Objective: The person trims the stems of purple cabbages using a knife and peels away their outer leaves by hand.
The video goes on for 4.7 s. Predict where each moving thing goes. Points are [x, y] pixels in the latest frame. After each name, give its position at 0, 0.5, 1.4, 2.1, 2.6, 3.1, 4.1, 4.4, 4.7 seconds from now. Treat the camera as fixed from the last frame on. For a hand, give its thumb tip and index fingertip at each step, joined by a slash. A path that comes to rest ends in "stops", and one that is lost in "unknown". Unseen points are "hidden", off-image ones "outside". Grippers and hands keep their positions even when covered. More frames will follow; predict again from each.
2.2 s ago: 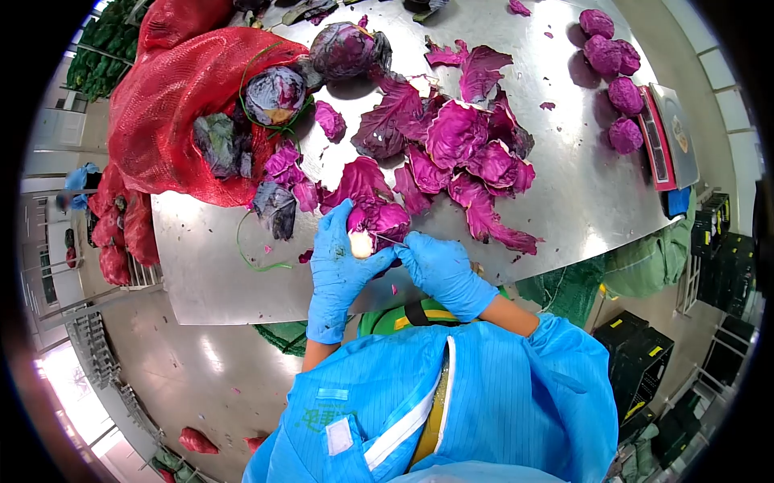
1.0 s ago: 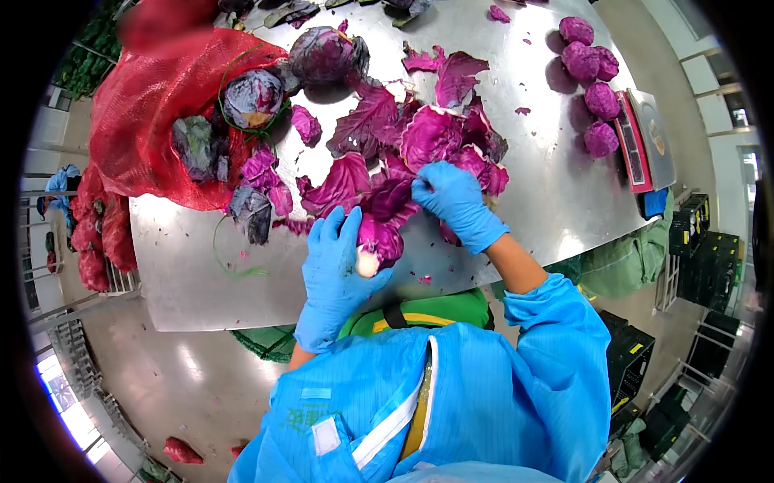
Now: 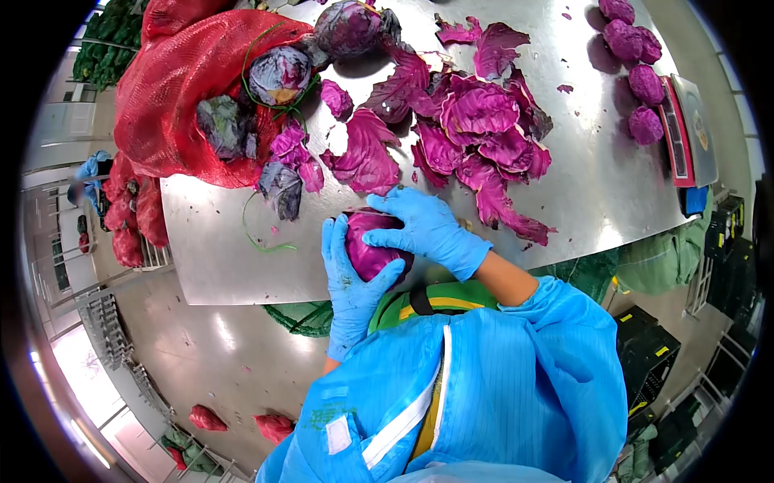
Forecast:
purple cabbage head: [376, 245] [375, 250] [355, 265] [352, 243] [367, 242] [374, 233] [382, 232] stops
curved knife: [373, 214] [375, 206] hidden [386, 215] [419, 226] [416, 221] [413, 235] stops
left hand: [400, 267]/[340, 221] [387, 260]/[343, 214] [372, 284]/[313, 246] [368, 259]/[309, 222] [381, 265]/[325, 219] [397, 261]/[335, 212] [407, 261]/[340, 208] stops
right hand: [370, 242]/[373, 197] [379, 215]/[391, 197] [393, 218]/[392, 199] [379, 244]/[371, 210] [405, 252]/[402, 215] [405, 241]/[399, 201] [428, 259]/[429, 247] [419, 258]/[429, 255] [423, 251]/[436, 249]

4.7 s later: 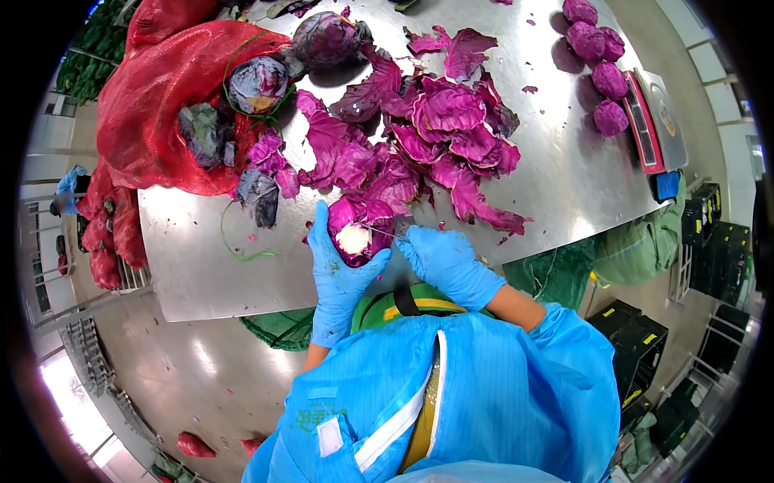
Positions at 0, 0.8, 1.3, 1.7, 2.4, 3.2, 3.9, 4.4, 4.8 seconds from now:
purple cabbage head: [360, 229] [360, 229] [361, 228] [362, 232] [314, 254] [332, 238] [371, 221] [369, 217] [377, 210]
curved knife: [387, 233] [394, 225] [392, 229] [391, 215] [390, 191] [402, 220] [382, 227] [378, 217] [383, 206]
left hand: [386, 255]/[322, 207] [384, 255]/[317, 205] [383, 253]/[319, 203] [385, 259]/[320, 207] [275, 273]/[299, 240] [314, 262]/[303, 228] [389, 251]/[332, 196] [394, 246]/[337, 193] [401, 237]/[342, 188]
right hand: [401, 246]/[413, 244] [413, 237]/[424, 234] [409, 234]/[422, 232] [396, 208]/[414, 163] [378, 211]/[373, 203] [406, 251]/[398, 248] [401, 247]/[410, 243] [398, 238]/[410, 233] [414, 213]/[421, 214]

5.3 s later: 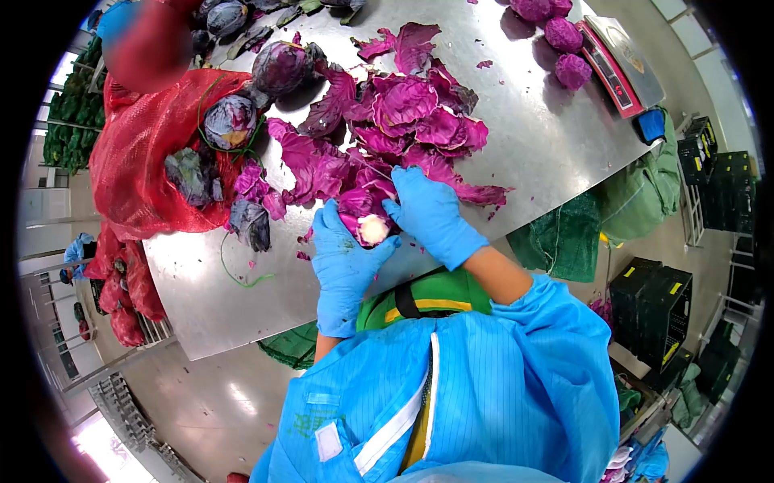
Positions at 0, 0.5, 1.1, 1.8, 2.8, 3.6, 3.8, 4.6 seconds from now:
purple cabbage head: [366, 217] [343, 259] [355, 227] [346, 231] [348, 211] [352, 204] [353, 209] [335, 212]
curved knife: [379, 173] [366, 180] [366, 179] [397, 102] [368, 186] [334, 153] [325, 163] [370, 203]
rounded cabbage leaf piece: hidden [379, 229] [505, 136] stops
left hand: [393, 243]/[332, 201] [358, 283]/[308, 236] [373, 256]/[325, 197] [361, 260]/[322, 203] [360, 219]/[326, 179] [362, 210]/[333, 176] [364, 219]/[329, 181] [351, 247]/[303, 210]
right hand: [384, 203]/[398, 184] [380, 233]/[386, 211] [369, 226]/[374, 193] [423, 143]/[407, 115] [366, 206]/[346, 180] [362, 179]/[341, 158] [357, 173]/[342, 156] [348, 228]/[341, 167]

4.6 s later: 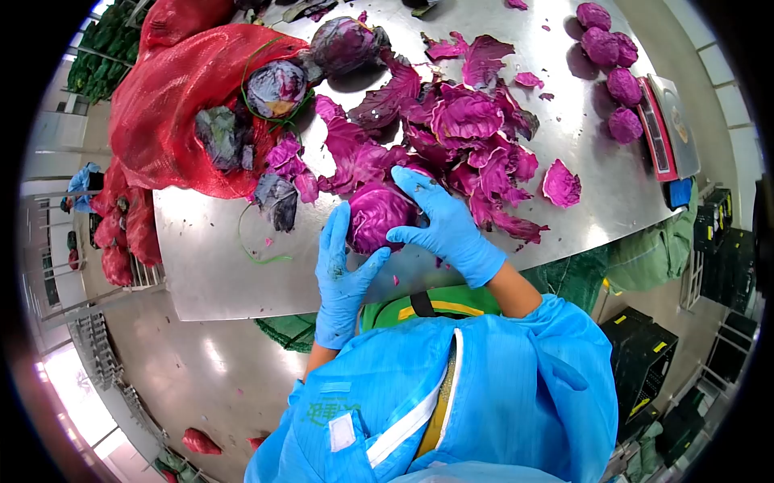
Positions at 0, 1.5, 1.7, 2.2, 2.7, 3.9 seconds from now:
purple cabbage head: [381, 217] [364, 237] [365, 241] [366, 238] [374, 227] [341, 252]
curved knife: [420, 217] [366, 243] [365, 256] [371, 244] [397, 211] [409, 187]
small cabbage leaf scrap: hidden hidden hidden hidden [303, 266] [201, 246]
left hand: [388, 255]/[347, 207] [351, 247]/[335, 255] [346, 251]/[334, 252] [351, 251]/[340, 257] [309, 254]/[299, 248] [337, 273]/[314, 231]
right hand: [391, 237]/[398, 172] [379, 272]/[367, 214] [381, 278]/[364, 223] [383, 271]/[369, 213] [395, 260]/[395, 201] [408, 221]/[398, 214]

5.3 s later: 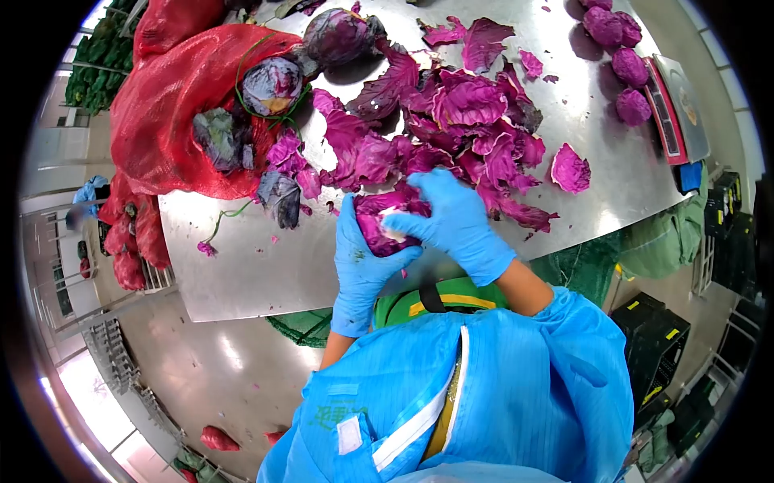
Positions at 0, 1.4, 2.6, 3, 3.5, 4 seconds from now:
purple cabbage head: [387, 222] [389, 220] [377, 235] [395, 225] [357, 240] [377, 224]
curved knife: hidden [402, 207] [383, 198] [399, 208] [385, 205] [370, 202]
broad purple cabbage leaf: hidden hidden hidden [393, 198] [441, 176] [425, 168]
left hand: [416, 250]/[348, 197] [419, 243]/[351, 195] [390, 256]/[343, 210] [416, 248]/[364, 199] [349, 262]/[321, 220] [380, 248]/[359, 183]
right hand: [389, 218]/[414, 183] [424, 230]/[432, 227] [389, 239]/[396, 204] [415, 225]/[404, 196] [488, 172]/[474, 147] [390, 233]/[385, 199]

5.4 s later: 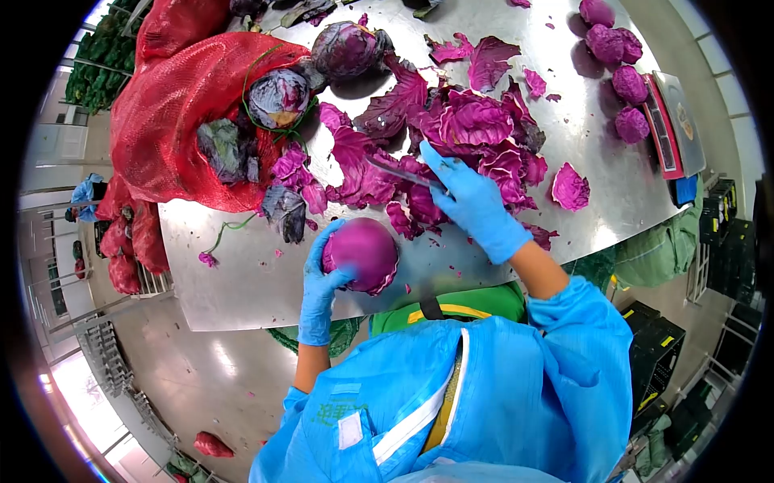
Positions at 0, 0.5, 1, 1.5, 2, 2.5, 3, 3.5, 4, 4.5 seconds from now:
purple cabbage head: [360, 255] [377, 242] [372, 250] [373, 258] [377, 252] [381, 244] [385, 239] [380, 250] [351, 265] [396, 241]
curved knife: [414, 178] [376, 236] [414, 165] [393, 235] [396, 202] [400, 200] [405, 208] [378, 233] [454, 190] [402, 231]
narrow cabbage leaf strip: hidden hidden hidden hidden [280, 279] [261, 271] stops
left hand: [360, 269]/[342, 223] [380, 258]/[359, 211] [374, 278]/[348, 223] [367, 278]/[344, 254] [270, 282]/[269, 273] [350, 256]/[353, 236] [366, 272]/[356, 228] [408, 275]/[349, 212] [369, 280]/[315, 228] [403, 265]/[361, 210]
right hand: [431, 191]/[420, 157] [395, 243]/[396, 207] [426, 187]/[436, 157] [380, 278]/[378, 217] [386, 258]/[393, 209] [392, 261]/[395, 198] [405, 264]/[395, 199] [387, 261]/[372, 227] [463, 221]/[467, 192] [418, 254]/[416, 218]

